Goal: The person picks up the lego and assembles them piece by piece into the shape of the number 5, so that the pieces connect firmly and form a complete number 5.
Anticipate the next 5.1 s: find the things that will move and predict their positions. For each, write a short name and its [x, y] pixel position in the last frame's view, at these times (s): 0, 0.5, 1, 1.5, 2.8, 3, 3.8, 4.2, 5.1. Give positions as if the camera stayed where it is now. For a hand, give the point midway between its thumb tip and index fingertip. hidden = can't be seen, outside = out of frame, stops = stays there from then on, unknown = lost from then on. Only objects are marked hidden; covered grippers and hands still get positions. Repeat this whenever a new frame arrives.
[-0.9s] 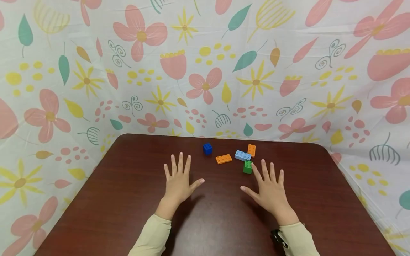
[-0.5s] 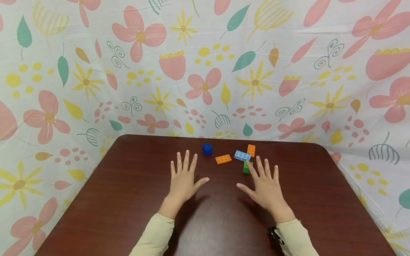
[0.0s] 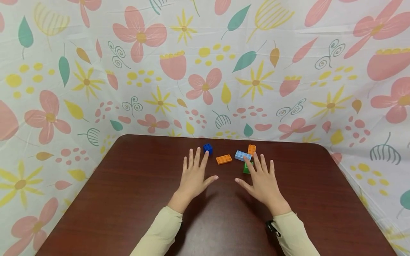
flat orange lego plate: [224, 159] [224, 159] [224, 159] [224, 159] [224, 159] [223, 160] [221, 162] [222, 162] [223, 174]
left hand: [219, 163] [226, 161] [229, 159] [229, 159] [227, 161] [226, 161] [224, 163] [225, 163] [224, 175]
right hand: [247, 169] [246, 166] [250, 164] [251, 164] [256, 166] [256, 166] [253, 163] [252, 162] [250, 164]

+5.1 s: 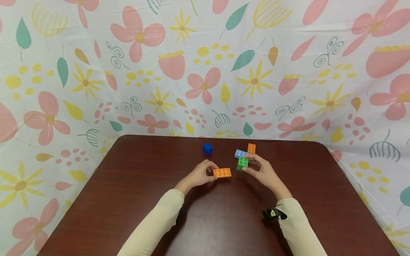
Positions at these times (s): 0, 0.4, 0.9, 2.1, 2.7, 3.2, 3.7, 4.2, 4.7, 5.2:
flat orange lego plate: [222, 173] [221, 182] [222, 189] [220, 192] stops
green lego brick: [242, 164] [241, 167] [242, 171] [234, 179] [228, 184] [226, 188] stops
left hand: [224, 174] [223, 182] [223, 189] [221, 193] stops
right hand: [250, 163] [249, 166] [249, 171] [241, 179] [235, 185] [233, 188] stops

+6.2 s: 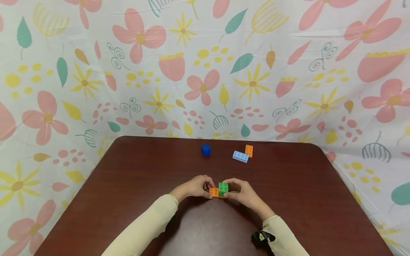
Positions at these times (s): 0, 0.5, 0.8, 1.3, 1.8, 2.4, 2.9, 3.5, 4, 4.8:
left hand: [220, 193] [220, 193] [219, 189] [222, 176] [230, 165] [235, 155] [238, 154] [242, 152] [244, 156] [242, 157]

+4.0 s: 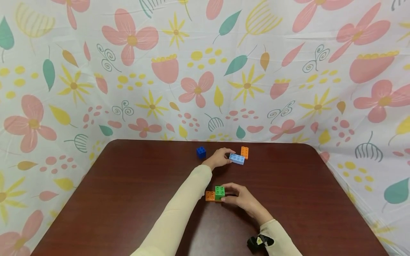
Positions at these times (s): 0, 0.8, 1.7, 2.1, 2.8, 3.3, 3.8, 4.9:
light blue lego brick: [236, 159] [233, 160] [232, 160] [232, 160] [230, 162] [224, 164] [218, 166] [207, 172]
left hand: [240, 157] [238, 159] [238, 159] [238, 160] [236, 162] [231, 164] [224, 167] [214, 173]

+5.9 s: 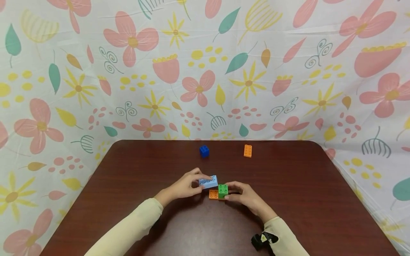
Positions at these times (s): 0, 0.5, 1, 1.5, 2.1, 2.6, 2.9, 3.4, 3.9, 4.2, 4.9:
light blue lego brick: [208, 182] [214, 186] [216, 187] stops
left hand: [215, 184] [220, 188] [223, 190] [224, 190] [225, 190] [226, 190] [226, 190] [226, 190] [226, 190] [226, 189] [222, 173]

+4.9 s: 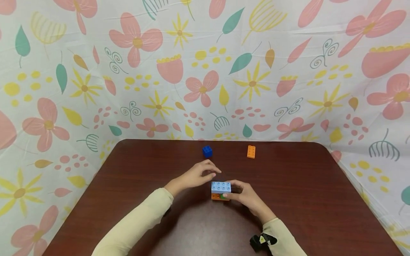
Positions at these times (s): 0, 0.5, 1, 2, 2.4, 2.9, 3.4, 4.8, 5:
dark blue lego brick: [208, 151] [208, 151] [207, 152] [207, 153] [207, 156] [206, 158] [209, 162] [215, 178] [215, 180]
left hand: [224, 174] [215, 154] [214, 149] [214, 153] [214, 156] [213, 158] [216, 163] [220, 181] [220, 182]

